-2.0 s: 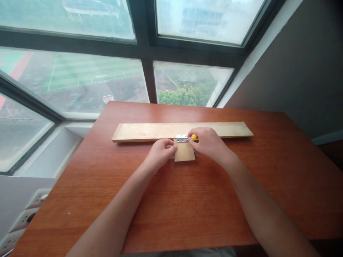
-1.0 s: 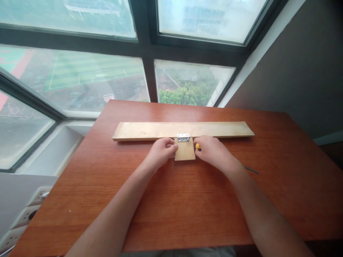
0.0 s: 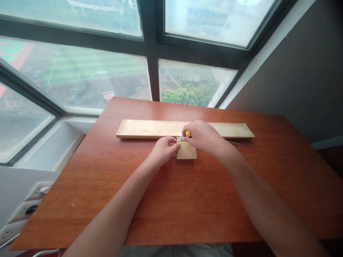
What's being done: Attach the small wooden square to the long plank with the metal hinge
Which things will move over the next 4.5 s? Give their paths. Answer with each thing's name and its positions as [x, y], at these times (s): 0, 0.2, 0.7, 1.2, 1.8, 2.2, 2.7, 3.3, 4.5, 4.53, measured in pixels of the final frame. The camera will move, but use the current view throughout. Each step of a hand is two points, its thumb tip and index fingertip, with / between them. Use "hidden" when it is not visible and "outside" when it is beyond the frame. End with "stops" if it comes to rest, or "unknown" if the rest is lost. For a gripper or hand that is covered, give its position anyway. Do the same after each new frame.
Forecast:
yellow and black screwdriver: [189, 133] [186, 134] [221, 117] [229, 111] [217, 113] [217, 112] [208, 113] [208, 109] [204, 108] [204, 108]
right hand: [187, 138]/[184, 138] [185, 139]/[183, 139] [207, 102]/[203, 97] [229, 81]/[225, 93] [208, 90]/[210, 99] [203, 93]/[211, 103] [207, 114]/[203, 90] [209, 113]/[203, 87] [201, 107]/[199, 84] [202, 107]/[200, 84]

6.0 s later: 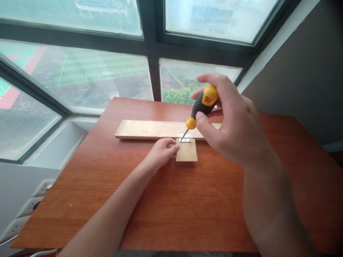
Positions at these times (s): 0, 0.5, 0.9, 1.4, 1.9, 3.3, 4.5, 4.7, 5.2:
right hand: [200, 115]/[195, 81] [198, 113]/[194, 83] [200, 116]/[192, 85] [199, 113]/[195, 90] [197, 111]/[195, 93] [202, 110]/[193, 83] [201, 116]/[190, 83] [196, 115]/[191, 86] [196, 115]/[191, 86]

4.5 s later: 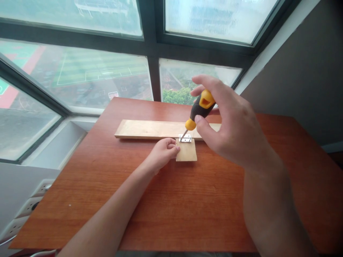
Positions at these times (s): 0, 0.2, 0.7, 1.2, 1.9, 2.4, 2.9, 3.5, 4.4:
yellow and black screwdriver: [199, 111] [199, 112] [199, 112] [198, 113] [199, 115] [202, 115] [211, 116] [225, 112] [226, 112]
right hand: [201, 116]/[190, 84] [196, 115]/[191, 86] [197, 115]/[192, 86] [199, 115]/[191, 89] [196, 114]/[193, 92] [197, 117]/[197, 101] [209, 118]/[206, 106] [220, 112]/[220, 96] [223, 114]/[224, 99]

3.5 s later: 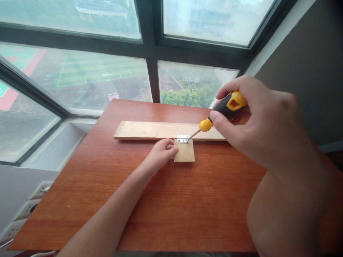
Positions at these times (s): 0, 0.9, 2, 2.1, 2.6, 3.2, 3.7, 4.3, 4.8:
yellow and black screwdriver: [221, 113] [222, 113] [219, 113] [217, 114] [212, 111] [216, 111] [216, 112] [216, 114] [213, 112]
right hand: [216, 114]/[215, 97] [218, 115]/[219, 100] [213, 110]/[218, 95] [215, 116]/[212, 94] [211, 112]/[203, 92] [213, 109]/[213, 90] [212, 110]/[214, 93] [213, 116]/[207, 91] [209, 115]/[205, 87]

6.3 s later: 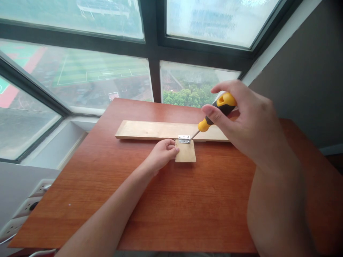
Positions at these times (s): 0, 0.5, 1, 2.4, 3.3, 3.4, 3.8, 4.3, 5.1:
right hand: [211, 110]/[211, 92] [215, 110]/[213, 90] [218, 119]/[211, 92] [213, 114]/[213, 95] [211, 113]/[210, 92] [211, 110]/[213, 91] [213, 109]/[214, 89] [208, 104]/[213, 93] [211, 108]/[201, 86]

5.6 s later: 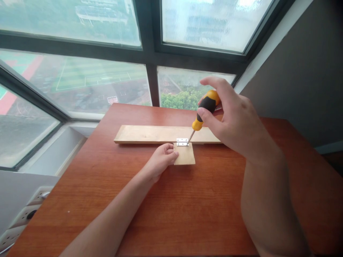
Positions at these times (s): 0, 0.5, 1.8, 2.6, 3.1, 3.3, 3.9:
right hand: [204, 111]/[199, 85] [205, 110]/[199, 87] [201, 107]/[201, 90] [201, 107]/[203, 91] [200, 108]/[204, 89] [205, 112]/[204, 87] [206, 114]/[201, 88]

